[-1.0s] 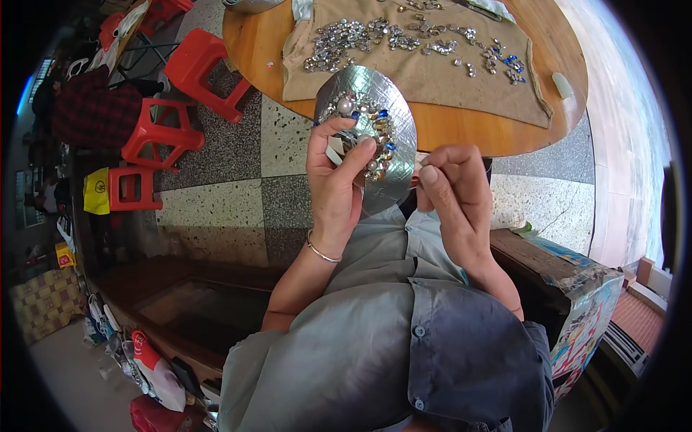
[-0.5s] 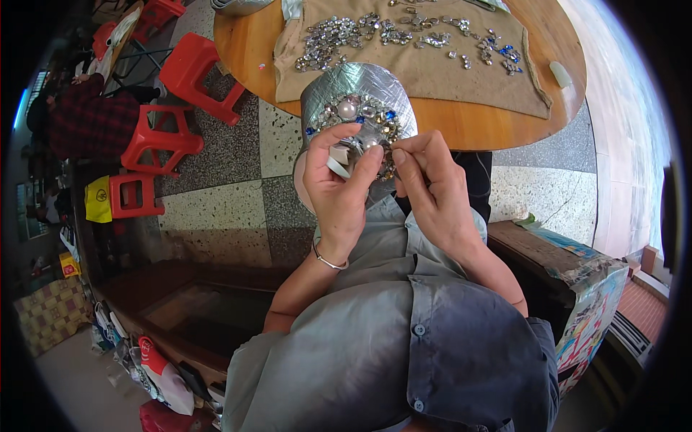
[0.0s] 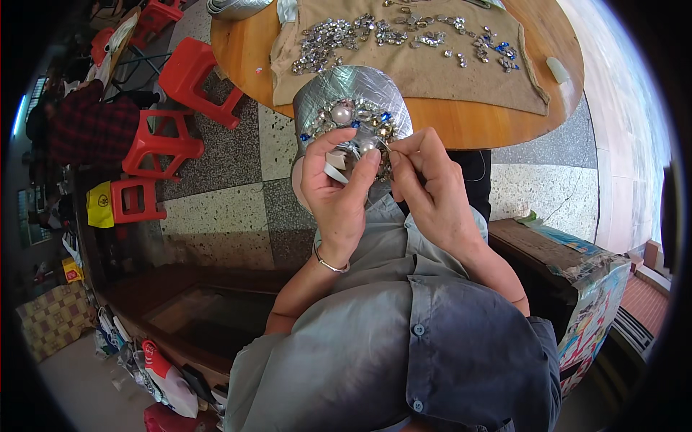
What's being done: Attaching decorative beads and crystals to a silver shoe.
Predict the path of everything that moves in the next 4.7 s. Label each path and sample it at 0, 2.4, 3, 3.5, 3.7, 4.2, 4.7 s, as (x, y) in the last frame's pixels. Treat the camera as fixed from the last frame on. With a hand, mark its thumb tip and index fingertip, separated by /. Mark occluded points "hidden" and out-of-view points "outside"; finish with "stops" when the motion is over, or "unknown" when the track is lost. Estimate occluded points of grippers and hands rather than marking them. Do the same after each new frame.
silver beaded shoe upper: (350, 124) (230, 134) (367, 134) (379, 143) (382, 144) (350, 142) (304, 144)
sewing needle with thread: (387, 148) hidden hidden hidden hidden (387, 144) (537, 85)
left hand: (375, 156)/(350, 130) (231, 138)/(217, 108) (369, 155)/(356, 113) (375, 161)/(373, 115) (376, 163)/(376, 117) (374, 161)/(369, 124) (311, 167)/(305, 135)
right hand: (400, 156)/(402, 155) (645, 136)/(642, 120) (401, 147)/(387, 142) (399, 158)/(390, 139) (399, 162)/(392, 140) (416, 146)/(407, 129) (563, 88)/(544, 72)

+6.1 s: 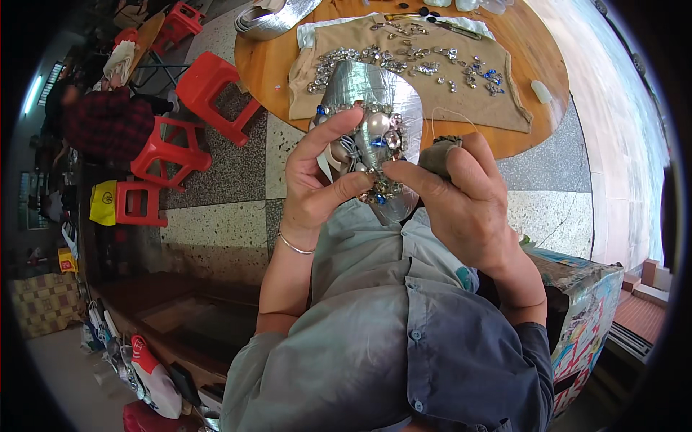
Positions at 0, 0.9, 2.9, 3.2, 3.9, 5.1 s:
silver beaded shoe upper: (371, 135) (359, 136) (160, 203) (202, 150) (306, 114) (325, 119)
sewing needle with thread: (383, 167) (396, 164) hidden hidden (353, 117) (375, 119)
left hand: (368, 180)/(344, 108) (389, 189)/(378, 124) (153, 187)/(142, 196) (194, 143)/(178, 129) (342, 132)/(314, 93) (356, 139)/(338, 101)
right hand: (429, 189)/(398, 167) (429, 182)/(413, 160) unknown

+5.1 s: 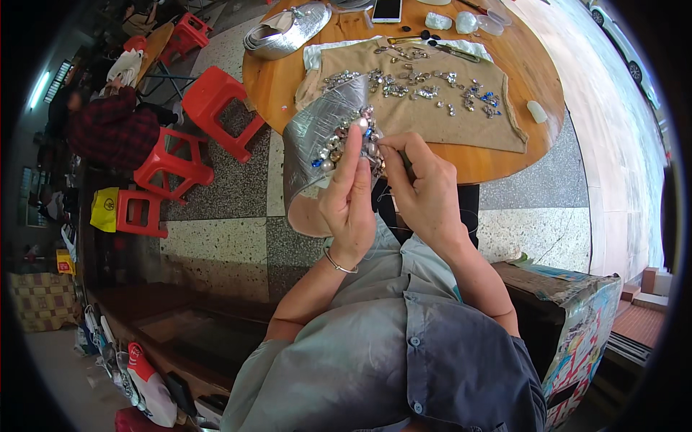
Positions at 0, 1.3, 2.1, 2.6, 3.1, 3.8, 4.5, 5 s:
silver beaded shoe upper: (330, 143) (347, 160) (394, 157) (228, 175) (210, 174) (382, 174) (395, 189) (396, 194)
left hand: (359, 163)/(343, 126) (378, 180)/(381, 151) (369, 161)/(372, 126) (206, 164)/(213, 137) (191, 166)/(194, 135) (393, 181)/(374, 126) (400, 197)/(395, 141) (399, 203)/(402, 149)
right hand: (390, 156)/(391, 148) (389, 156)/(393, 144) (410, 143)/(399, 133) (651, 263)/(653, 269) (645, 283)/(640, 279) (422, 164)/(413, 159) (417, 194)/(409, 184) (418, 201)/(411, 190)

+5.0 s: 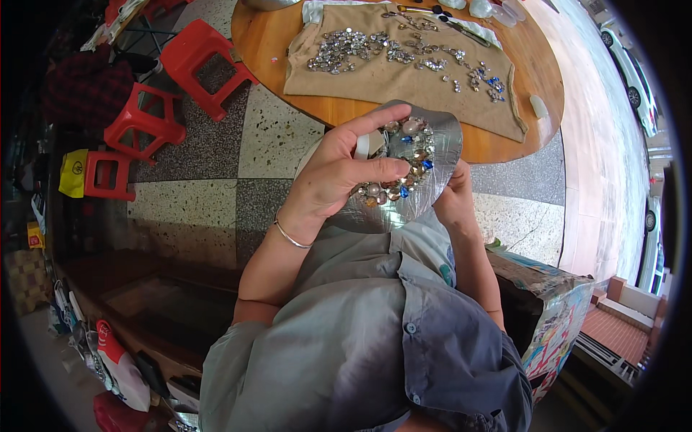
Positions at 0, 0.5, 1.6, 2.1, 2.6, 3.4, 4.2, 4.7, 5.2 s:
silver beaded shoe upper: (398, 162) (397, 168) (109, 190) (268, 123) (350, 136) (374, 144) (391, 144) (387, 138) (363, 140)
sewing needle with thread: hidden hidden hidden hidden hidden hidden (388, 140) (395, 136) (470, 146)
small silver crystal bead: hidden hidden hidden hidden (421, 66) (388, 139) (386, 135) (393, 137) hidden
left hand: (403, 171)/(408, 114) (405, 173)/(411, 124) (108, 161)/(95, 158) (231, 118)/(254, 102) (356, 128)/(362, 114) (377, 136)/(387, 130) (372, 129)/(389, 123) (381, 143)/(391, 131) (371, 127)/(360, 97)
right hand: (415, 173)/(410, 160) (412, 179)/(405, 162) (617, 274)/(622, 273) (483, 109)/(481, 96) (420, 80)/(419, 71) (407, 142)/(405, 130) (403, 153)/(402, 136) (400, 146)/(402, 126) (482, 143)/(479, 136)

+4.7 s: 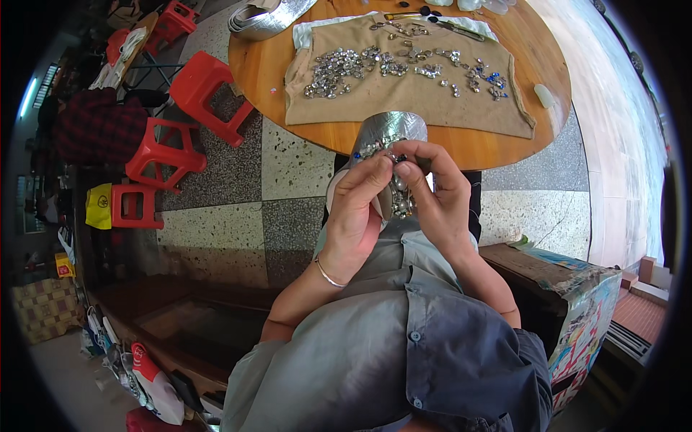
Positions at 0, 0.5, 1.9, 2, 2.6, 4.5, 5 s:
silver beaded shoe upper: (387, 160) (364, 165) (354, 156) (343, 160) (319, 132) (253, 151) (355, 157)
sewing needle with thread: (394, 158) (470, 157) (397, 168) hidden hidden hidden hidden
left hand: (382, 166)/(391, 152) (368, 152)/(357, 122) (396, 178)/(379, 131) (393, 178)/(391, 137) (357, 133)/(323, 100) (232, 132)/(232, 95) (342, 145)/(344, 98)
right hand: (399, 167)/(400, 146) (481, 152)/(478, 146) (406, 183)/(407, 167) (406, 182)/(407, 166) (375, 235)/(380, 207) (656, 225)/(662, 211) (401, 153)/(397, 153)

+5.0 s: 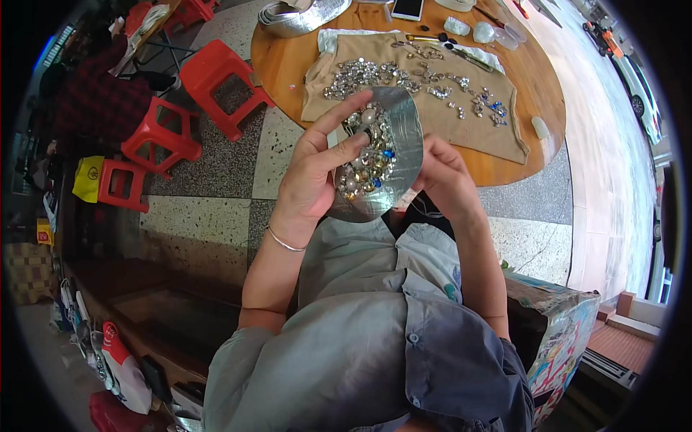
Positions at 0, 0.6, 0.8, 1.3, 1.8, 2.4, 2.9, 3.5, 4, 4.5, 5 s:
silver beaded shoe upper: (373, 153) (366, 149) (359, 141) (368, 153) (374, 158) (396, 174) (398, 181) (409, 188) (384, 182) (153, 162) (372, 105)
sewing needle with thread: hidden (471, 155) (454, 170) (494, 171) (504, 162) hidden hidden hidden hidden hidden hidden
left hand: (365, 140)/(370, 99) (359, 136)/(348, 97) (354, 132)/(342, 95) (373, 145)/(365, 106) (376, 144)/(370, 109) (387, 147)/(395, 121) (387, 156)/(400, 130) (397, 169)/(404, 141) (384, 173)/(375, 129) (143, 165)/(124, 156) (369, 99)/(328, 61)
right hand: (411, 158)/(407, 158) (489, 155)/(486, 161) (476, 171)/(477, 181) (506, 173)/(509, 187) (516, 159)/(514, 158) (425, 170)/(413, 162) (417, 179)/(410, 161) (408, 196)/(425, 150) (415, 186)/(402, 169) (642, 295)/(643, 293) (508, 172)/(511, 161)

